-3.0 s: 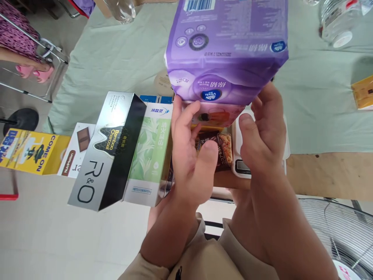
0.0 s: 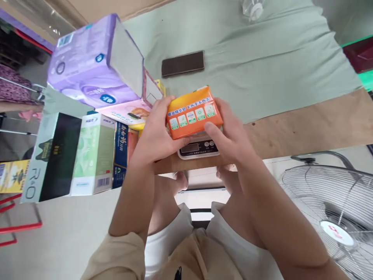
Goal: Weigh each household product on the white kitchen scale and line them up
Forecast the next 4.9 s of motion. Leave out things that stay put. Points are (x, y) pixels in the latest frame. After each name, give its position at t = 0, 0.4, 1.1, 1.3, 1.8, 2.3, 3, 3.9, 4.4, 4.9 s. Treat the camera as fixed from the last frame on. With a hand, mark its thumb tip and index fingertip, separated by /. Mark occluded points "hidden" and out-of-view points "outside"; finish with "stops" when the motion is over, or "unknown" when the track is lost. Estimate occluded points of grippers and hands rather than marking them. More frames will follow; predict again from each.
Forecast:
orange soap pack: (194, 114) (199, 115) (199, 115) (199, 115) (202, 115) (202, 115) (201, 113) (326, 73) (338, 69) (350, 65)
left hand: (196, 145)/(181, 100) (181, 141)/(169, 98) (160, 132)/(159, 130) (159, 133)/(155, 128) (163, 134)/(163, 141) (160, 134)/(163, 141) (180, 146)/(178, 112) (340, 74)/(333, 89) unknown
right hand: (202, 123)/(204, 102) (225, 118)/(223, 97) (216, 123)/(214, 102) (210, 123)/(210, 102) (200, 140)/(211, 94) (197, 142)/(205, 91) (195, 137)/(206, 98) (309, 87)/(347, 79) unknown

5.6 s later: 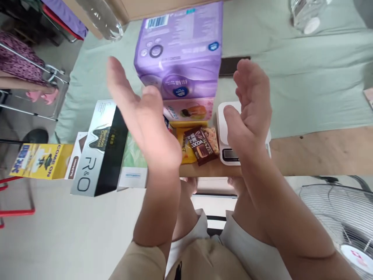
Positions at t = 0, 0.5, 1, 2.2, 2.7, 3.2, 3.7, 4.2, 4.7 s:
purple tissue pack: (180, 53) (221, 54) (268, 104) (258, 109) (258, 109) (267, 111) outside outside outside
left hand: (156, 87)/(118, 59) (202, 137)/(188, 79) (268, 142)/(250, 111) (232, 132)/(220, 115) (232, 132)/(221, 111) (263, 144)/(254, 113) outside outside unknown
right hand: (226, 107)/(237, 62) (244, 128)/(270, 67) (294, 138)/(303, 108) (291, 127)/(279, 116) (297, 126)/(281, 116) (303, 129)/(295, 111) outside outside outside

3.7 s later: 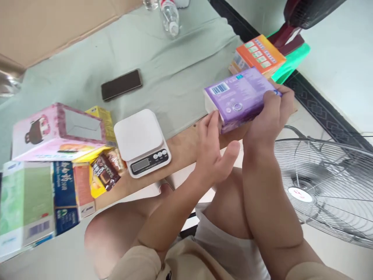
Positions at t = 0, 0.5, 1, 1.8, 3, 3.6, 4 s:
purple tissue pack: (240, 98) (270, 89) (266, 94) stops
pink cartoon box: (58, 134) (58, 134) (58, 134) (58, 134) hidden (61, 124) (109, 133)
left hand: (237, 143)/(220, 108) (269, 116)/(260, 103) unknown
right hand: (266, 95)/(265, 88) (274, 97)/(296, 80) (269, 97)/(282, 79) (90, 167)/(75, 149) unknown

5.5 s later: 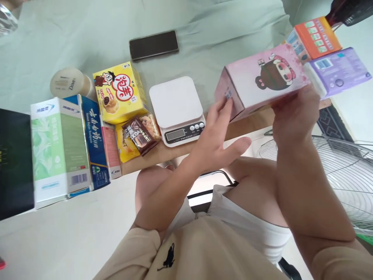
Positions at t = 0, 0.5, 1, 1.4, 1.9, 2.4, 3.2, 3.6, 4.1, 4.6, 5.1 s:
pink cartoon box: (263, 82) (276, 89) (290, 89) (291, 90) (293, 92) (285, 92) stops
brown cocoa snack packet: (140, 135) (140, 135) (140, 135) (140, 135) (140, 135) (140, 135) (140, 135) (140, 135) (140, 135) (137, 136) (185, 104)
left hand: (251, 143)/(237, 98) (273, 116)/(256, 76) (294, 109)/(273, 70) (294, 110)/(277, 70) (296, 110)/(278, 73) (242, 133)/(237, 144) (168, 197)/(172, 203) (170, 187)/(173, 194) (164, 180)/(168, 185) (139, 154)/(139, 135) (178, 122)/(187, 107)
right hand: (300, 87)/(280, 85) outside unknown

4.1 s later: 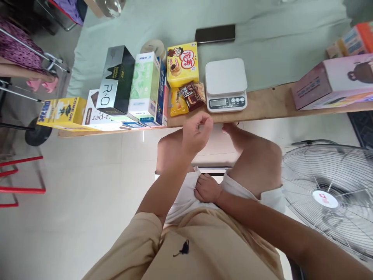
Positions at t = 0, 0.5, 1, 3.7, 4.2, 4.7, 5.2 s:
brown cocoa snack packet: (191, 96) (188, 91) (232, 73) (280, 91) stops
clear-wrapped pastry: (200, 92) (200, 92) (200, 92) (200, 92) (209, 86) (219, 80) (265, 84)
left hand: (210, 115)/(208, 125) (187, 104)/(192, 89) (223, 86)/(234, 75) (198, 60)/(201, 68) unknown
right hand: (192, 193)/(191, 183) (219, 107)/(217, 112) (260, 69)/(253, 68) (212, 99)/(208, 87) (191, 108)/(189, 99) (216, 88)/(213, 81) (258, 73)/(252, 64)

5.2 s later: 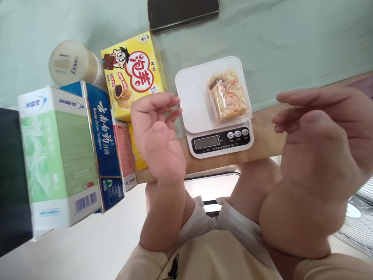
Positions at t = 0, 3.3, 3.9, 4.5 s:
yellow soap packet: (138, 152) (139, 163) (237, 102) (230, 107)
left hand: (162, 120)/(170, 103) (135, 175)/(146, 140) (198, 129)/(198, 110) (214, 136)/(205, 112)

